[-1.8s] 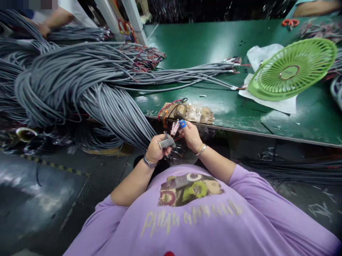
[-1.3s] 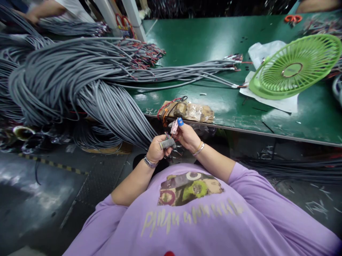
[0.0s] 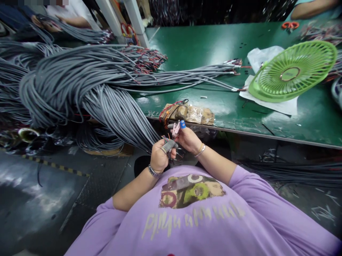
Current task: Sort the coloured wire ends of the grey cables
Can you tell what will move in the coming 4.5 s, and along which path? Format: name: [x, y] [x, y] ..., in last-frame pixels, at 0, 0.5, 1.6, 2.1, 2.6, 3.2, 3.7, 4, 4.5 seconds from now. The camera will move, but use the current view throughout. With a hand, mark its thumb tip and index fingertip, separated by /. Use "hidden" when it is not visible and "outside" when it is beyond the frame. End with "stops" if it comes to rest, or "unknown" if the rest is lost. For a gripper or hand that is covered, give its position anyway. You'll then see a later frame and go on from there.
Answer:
left hand: [173, 141]/[173, 146] [173, 143]/[173, 147] [173, 140]/[174, 145] [172, 145]/[173, 148] [168, 144]/[169, 145] [172, 141]/[171, 145] [172, 142]/[171, 146] [172, 142]/[171, 146] [168, 141]/[166, 144]
right hand: [180, 119]/[173, 129] [183, 118]/[173, 128] [179, 118]/[173, 126] [185, 119]/[174, 129] [182, 119]/[174, 130] [178, 124]/[181, 131] [180, 119]/[173, 129] stops

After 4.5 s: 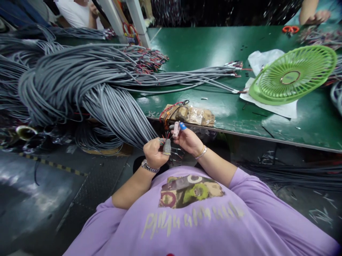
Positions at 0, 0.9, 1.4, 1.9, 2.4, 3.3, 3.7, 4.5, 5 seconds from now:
grey cable with fanned coloured wires: [165, 143] [169, 144] [167, 153] [168, 153] hidden hidden hidden hidden hidden
small bunch of grey cables with coloured wire ends: hidden hidden hidden hidden hidden [191, 84] [188, 88] outside [199, 149]
left hand: [167, 142]/[166, 145] [171, 143]/[168, 146] [174, 153]/[172, 143] [169, 156]/[169, 153] [166, 146]/[167, 144] [170, 94]/[164, 88] [163, 100]/[163, 94] [90, 4]/[81, 15] [179, 145]/[175, 146]
right hand: [181, 120]/[174, 129] [183, 122]/[174, 131] [195, 130]/[192, 133] [206, 134]/[207, 137] [222, 112]/[218, 112] [217, 112]/[212, 112] [216, 112]/[212, 113] [216, 112]/[211, 111] [218, 111]/[214, 109]

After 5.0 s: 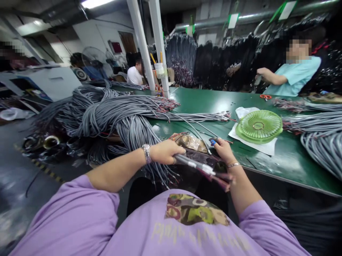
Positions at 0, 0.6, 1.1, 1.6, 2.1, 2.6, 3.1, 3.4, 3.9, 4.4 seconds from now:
small bunch of grey cables with coloured wire ends: [192, 164] [167, 157] [166, 163] [172, 177] [146, 172] [164, 165] [161, 166] [162, 165] [160, 162] [160, 164]
left hand: [179, 159]/[176, 159] [169, 165]/[171, 171] [168, 170]/[164, 177] [170, 185]/[179, 178] [152, 171]/[159, 172] [173, 168]/[175, 168] [171, 170]/[168, 174] [173, 170]/[170, 173] [170, 163]/[168, 168] [171, 165]/[168, 172]
right hand: [212, 142]/[209, 141] [213, 140]/[211, 141] [176, 170]/[176, 163] [169, 183]/[167, 184] [170, 173]/[171, 176] [169, 173]/[171, 168] [168, 165]/[171, 166] [171, 164]/[173, 166] [172, 168]/[175, 170] [176, 163]/[175, 164]

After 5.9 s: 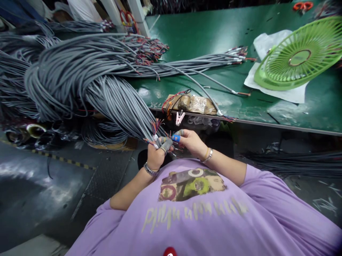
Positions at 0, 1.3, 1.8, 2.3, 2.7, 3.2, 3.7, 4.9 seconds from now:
small bunch of grey cables with coloured wire ends: [159, 142] [164, 128] [162, 134] [162, 132] [162, 133] [161, 134] [163, 134] [161, 136]
left hand: [171, 140]/[171, 147] [179, 132]/[174, 138] [177, 135]/[174, 143] [176, 131]/[174, 138] [176, 133]/[174, 140] [175, 131]/[174, 136] [176, 132]/[175, 138] [172, 131]/[172, 136]
right hand: [171, 138]/[175, 139] [184, 107]/[176, 120] [181, 112]/[178, 120] [183, 109]/[175, 118] [187, 108]/[175, 118] [184, 111]/[177, 120] [182, 108]/[176, 116] [185, 111]/[179, 122]

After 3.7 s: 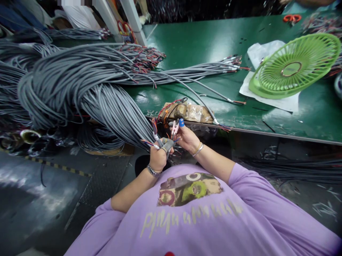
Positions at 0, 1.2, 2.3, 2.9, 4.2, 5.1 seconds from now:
small bunch of grey cables with coloured wire ends: [159, 143] [157, 145] [159, 145] [160, 151] stops
left hand: [172, 141]/[171, 147] [169, 140]/[169, 145] [170, 142]/[170, 147] [171, 148]/[171, 156] [171, 147]/[169, 154] [169, 147]/[168, 154]
right hand: [179, 116]/[173, 125] [181, 120]/[176, 131] [183, 117]/[173, 127] [175, 141]/[175, 141] [171, 145]/[173, 143] [170, 144]/[173, 143]

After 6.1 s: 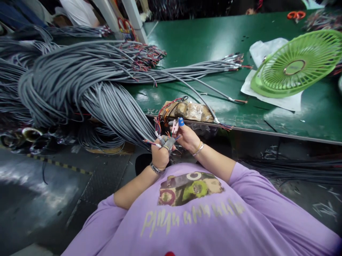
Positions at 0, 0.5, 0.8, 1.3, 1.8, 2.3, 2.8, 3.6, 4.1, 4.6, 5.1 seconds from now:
small bunch of grey cables with coloured wire ends: [161, 142] [163, 148] [172, 147] [161, 147] [156, 148] [155, 147] [156, 140] [160, 136] [159, 141] stops
left hand: [173, 138]/[172, 146] [174, 148]/[172, 154] [179, 156]/[176, 158] [173, 148]/[173, 155] [169, 147]/[170, 153] [168, 143]/[168, 149] [172, 141]/[171, 148] [175, 140]/[173, 145] [174, 141]/[172, 148] [175, 138]/[172, 147] [174, 141]/[172, 149]
right hand: [180, 115]/[172, 124] [175, 140]/[174, 142] [171, 149]/[173, 149] [174, 146]/[176, 144] [167, 145]/[172, 145] [170, 144]/[175, 145] [181, 118]/[173, 129] [181, 115]/[171, 125] [177, 122]/[173, 128] [179, 118]/[173, 125] [182, 118]/[173, 127]

